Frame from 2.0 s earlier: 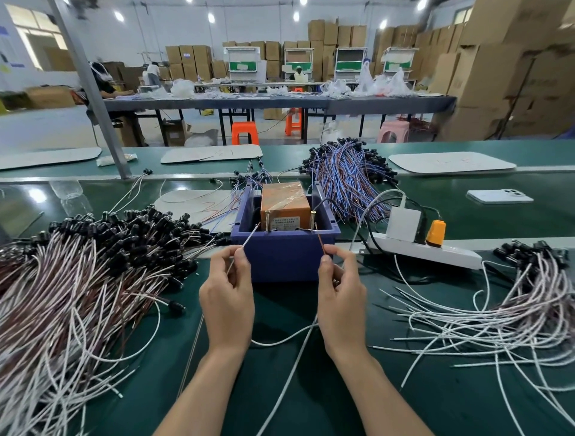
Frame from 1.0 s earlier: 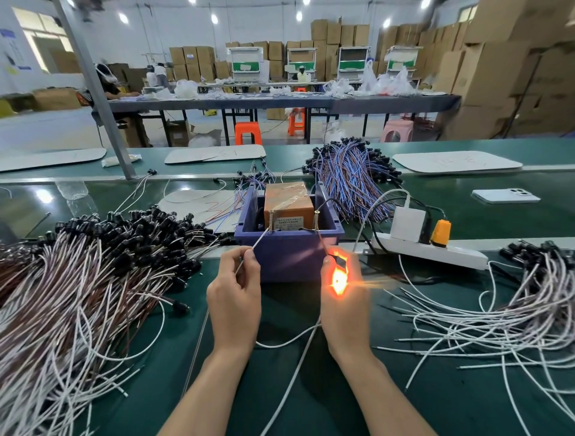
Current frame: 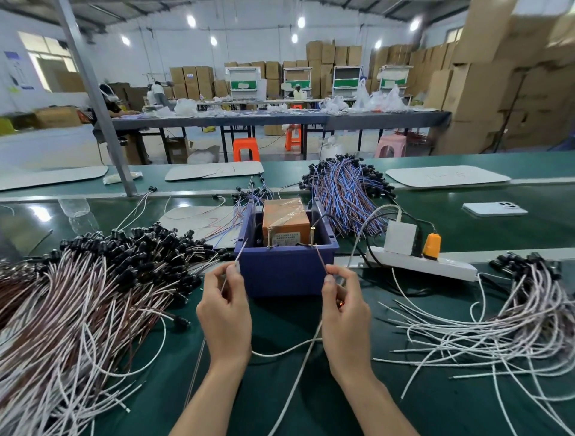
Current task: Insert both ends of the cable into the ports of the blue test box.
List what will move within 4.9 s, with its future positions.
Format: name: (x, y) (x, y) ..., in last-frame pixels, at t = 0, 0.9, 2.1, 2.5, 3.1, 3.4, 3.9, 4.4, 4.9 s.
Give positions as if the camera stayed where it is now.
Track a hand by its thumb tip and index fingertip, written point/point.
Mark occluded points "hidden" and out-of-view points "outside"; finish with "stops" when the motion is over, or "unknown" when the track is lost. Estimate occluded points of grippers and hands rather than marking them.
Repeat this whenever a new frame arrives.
white and brown cable with black bulb socket: (292, 348) (349, 360) (463, 269) (484, 299) hidden hidden hidden hidden hidden
white and brown cable with black bulb socket: hidden hidden hidden hidden hidden hidden (161, 319) (248, 332) (266, 312)
left hand: (231, 267)/(239, 267) (340, 334)/(352, 296) (507, 258)/(493, 266) (541, 297)/(515, 286) (253, 291)/(252, 277) (196, 301)/(189, 287) (207, 287)/(213, 274) (324, 351)/(340, 291) (310, 322)/(320, 295)
right hand: (329, 278)/(322, 273) (372, 288)/(339, 307) unknown

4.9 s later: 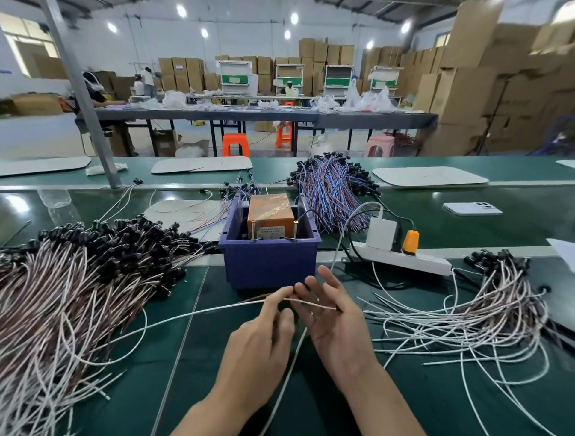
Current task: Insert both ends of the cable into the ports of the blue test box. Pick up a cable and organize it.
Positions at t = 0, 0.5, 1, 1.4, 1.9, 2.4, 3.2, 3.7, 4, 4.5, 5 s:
white and brown cable with black bulb socket: (247, 304) (252, 300) (256, 303) (266, 311) (263, 342) (269, 340) (260, 348) (246, 383) (258, 378) (263, 351) (265, 350)
left hand: (289, 313)/(300, 287) (241, 292)/(251, 278) (230, 292)/(238, 280) (253, 299)/(269, 291) (253, 299)/(273, 293) (273, 304)/(295, 294) (255, 281)/(225, 246) (182, 272)/(191, 254) (221, 283)/(223, 277) (226, 270)/(229, 267) (230, 273)/(233, 273)
right hand: (317, 286)/(310, 271) (312, 299)/(317, 272) (355, 286)/(349, 277) (384, 297)/(384, 297) (323, 284)/(309, 290) (263, 325)/(247, 315) (256, 329)/(253, 336) (262, 323)/(252, 327) (301, 290)/(296, 272) (313, 262)/(307, 258) (311, 262)/(311, 259)

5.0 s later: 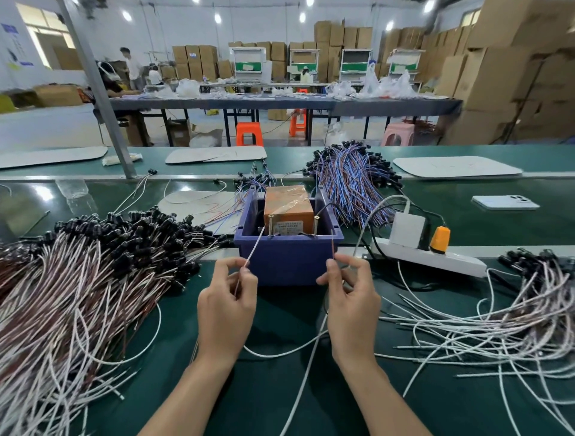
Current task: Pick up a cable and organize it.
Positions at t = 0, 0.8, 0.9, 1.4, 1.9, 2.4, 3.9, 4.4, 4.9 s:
white and brown cable with black bulb socket: (283, 354) (283, 356) (283, 357) (284, 357) (287, 336) (275, 350) (463, 277) (476, 293) hidden
left hand: (246, 271)/(249, 271) (248, 274)/(252, 272) (248, 273)/(252, 272) (249, 273)/(252, 271) (205, 264)/(206, 252) (333, 321)/(338, 292) (511, 238)/(507, 252) (522, 270)/(508, 266) (259, 269)/(261, 256)
right hand: (333, 261)/(333, 258) (327, 261)/(325, 258) (327, 261)/(323, 258) (326, 260)/(324, 259) (339, 265)/(333, 262) (368, 265)/(347, 276) unknown

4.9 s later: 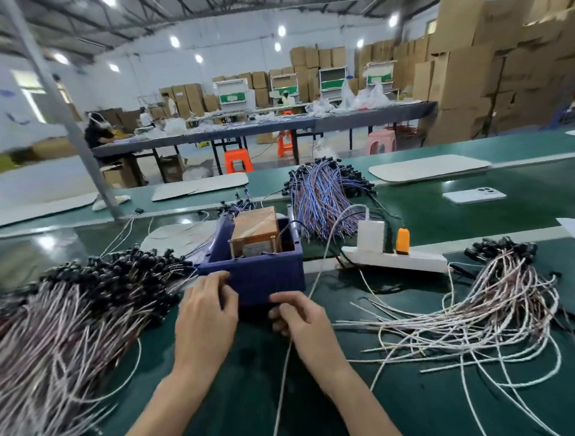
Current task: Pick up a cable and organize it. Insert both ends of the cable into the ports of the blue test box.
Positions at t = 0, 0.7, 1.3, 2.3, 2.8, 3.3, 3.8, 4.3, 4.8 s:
white and brown cable with black bulb socket: hidden hidden (81, 302) (230, 336) (244, 327) (249, 335) (244, 325) (259, 336) (292, 363)
left hand: (225, 292)/(227, 279) (117, 302)/(116, 290) (147, 252)/(142, 246) (277, 314)/(286, 311) (232, 304)/(243, 295) (250, 305)/(267, 288) (149, 288)/(109, 266) (194, 314)/(196, 271) (260, 328)/(266, 344)
right hand: (282, 305)/(268, 301) (274, 317)/(256, 319) (277, 313)/(256, 313) (333, 275)/(316, 279) (314, 275)/(301, 285) (260, 313)/(243, 319) (247, 320)/(243, 327) (249, 318)/(241, 327) (265, 304)/(251, 313)

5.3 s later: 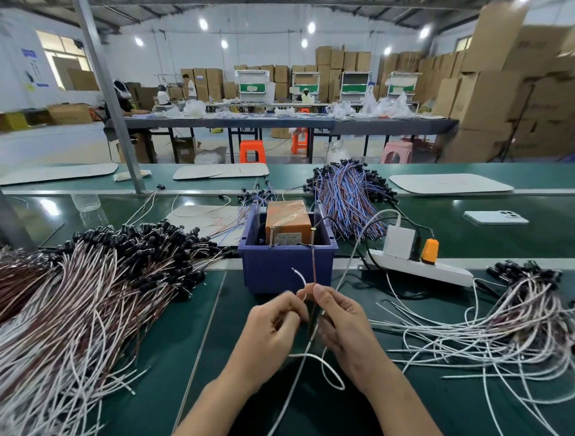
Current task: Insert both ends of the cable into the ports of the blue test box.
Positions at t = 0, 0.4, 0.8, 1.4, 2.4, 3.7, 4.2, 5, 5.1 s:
white and brown cable with black bulb socket: (322, 361) (310, 369) (303, 354) (303, 357) (302, 357) (287, 340) (373, 296) (503, 285) (487, 265)
left hand: (295, 316)/(304, 322) (286, 293)/(283, 294) (261, 274)/(265, 273) (264, 274)/(266, 273) (264, 273)/(265, 271) (210, 291)/(168, 302) (191, 284)/(160, 285) (491, 288)/(475, 290) (493, 269)/(479, 275)
right hand: (316, 289)/(298, 295) (323, 285)/(309, 282) (327, 272)/(326, 269) (323, 269)/(322, 268) (319, 271)/(317, 271) (376, 280)/(350, 282) (487, 281)/(482, 274) outside outside

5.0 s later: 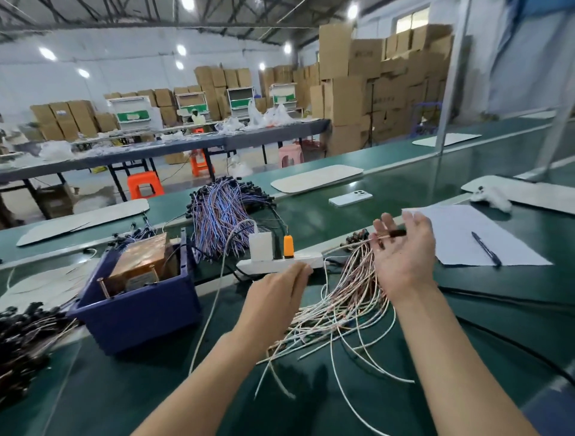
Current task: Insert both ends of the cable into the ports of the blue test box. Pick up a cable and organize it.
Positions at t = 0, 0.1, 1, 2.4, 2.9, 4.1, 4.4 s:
white and brown cable with black bulb socket: (322, 262) (313, 247) hidden hidden hidden hidden hidden
white and brown cable with black bulb socket: hidden hidden hidden (49, 390) (42, 411) (69, 384) (69, 372)
left hand: (308, 268)/(306, 272) (312, 251)/(310, 258) (191, 319)/(202, 306) (131, 361)/(141, 330) (132, 365)/(145, 335) (84, 359)/(97, 342) (47, 362)/(64, 341)
right hand: (408, 214)/(392, 210) (404, 213)/(392, 215) (197, 313)/(188, 290) (158, 355)/(135, 331) (145, 343)/(130, 340) (109, 392)/(112, 378) (126, 362)/(125, 367)

